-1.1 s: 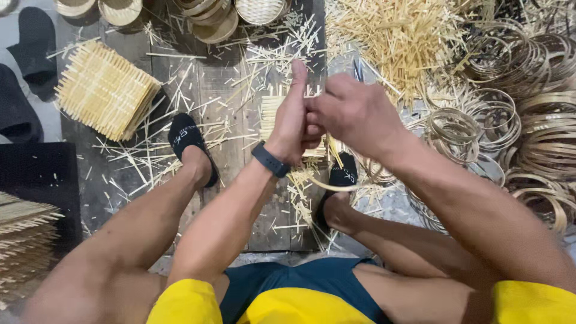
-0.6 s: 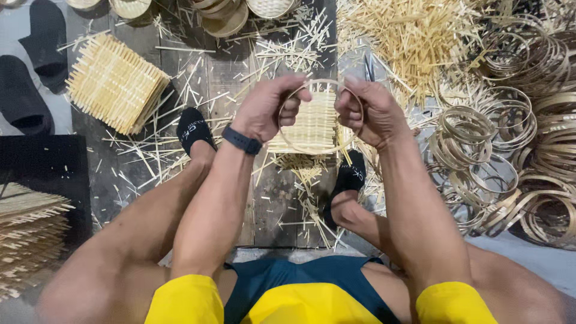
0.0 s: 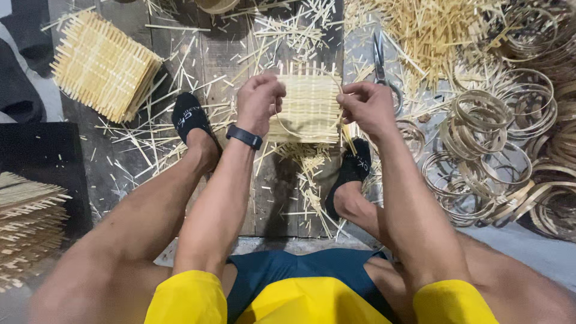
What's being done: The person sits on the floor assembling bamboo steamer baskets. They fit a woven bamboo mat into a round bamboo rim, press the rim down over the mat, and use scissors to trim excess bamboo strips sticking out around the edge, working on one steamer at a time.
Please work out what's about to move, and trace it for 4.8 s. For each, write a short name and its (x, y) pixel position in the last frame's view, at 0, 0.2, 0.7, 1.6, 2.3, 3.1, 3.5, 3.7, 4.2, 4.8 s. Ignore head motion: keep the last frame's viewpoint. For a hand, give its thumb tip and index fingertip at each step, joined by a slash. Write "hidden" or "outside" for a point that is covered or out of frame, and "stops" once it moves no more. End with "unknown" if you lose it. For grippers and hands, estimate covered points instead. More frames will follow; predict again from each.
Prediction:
round bamboo rim: (308, 108) (308, 111) (301, 115) (301, 117) (305, 120) (308, 125) (305, 120) (314, 102) (293, 111) (304, 107)
woven bamboo mat: (304, 105) (304, 105) (304, 105) (304, 105) (308, 106) (310, 112) (309, 116) (320, 103) (301, 106) (309, 98)
large metal scissors: (383, 74) (383, 74) (383, 74) (383, 74) (383, 74) (383, 74) (383, 74) (383, 74) (399, 60) (410, 62)
bunch of bamboo strips: hidden hidden hidden hidden hidden hidden hidden (359, 113) (359, 113) (428, 113)
left hand: (281, 84)/(278, 82) (280, 104)/(277, 97) (277, 112)/(270, 105) (279, 113)/(273, 109) (305, 93)/(304, 83) (309, 93)/(302, 102) (310, 96)/(304, 92) (306, 104)/(305, 93) (297, 129)/(284, 109) (314, 127)/(319, 97)
right hand: (339, 98)/(341, 96) (332, 105)/(334, 101) (324, 110)/(329, 106) (324, 112)/(327, 107) (302, 141)/(300, 150) (322, 102)/(326, 115) (373, 78)/(373, 92) (462, 75)/(471, 76) (368, 104)/(384, 92) (392, 96)/(386, 109)

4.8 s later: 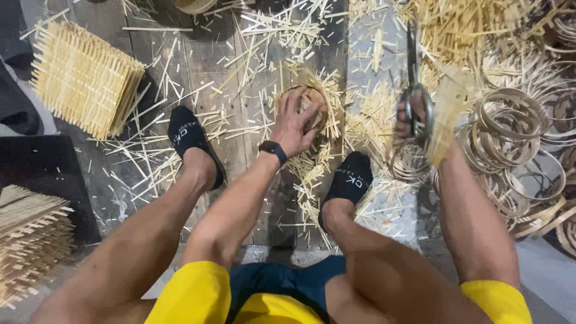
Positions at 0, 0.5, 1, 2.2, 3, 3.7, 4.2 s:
large metal scissors: (415, 90) (351, 118) (356, 112) (351, 100) (352, 100) (343, 100) (341, 100)
bunch of bamboo strips: (445, 119) (363, 165) (365, 157) (369, 147) (369, 144) (364, 143) (364, 145)
left hand: (315, 131)/(318, 100) (319, 128)/(298, 99) (317, 129)/(311, 94) (303, 133)/(316, 104) (308, 132)/(316, 103) (310, 128)/(321, 101) (309, 132)/(321, 115)
right hand: (404, 96)/(398, 109) (361, 139)/(382, 125) (367, 122)/(385, 114) (366, 115)/(384, 107) (371, 116)/(381, 102) (366, 117)/(380, 103) (367, 122)/(378, 110)

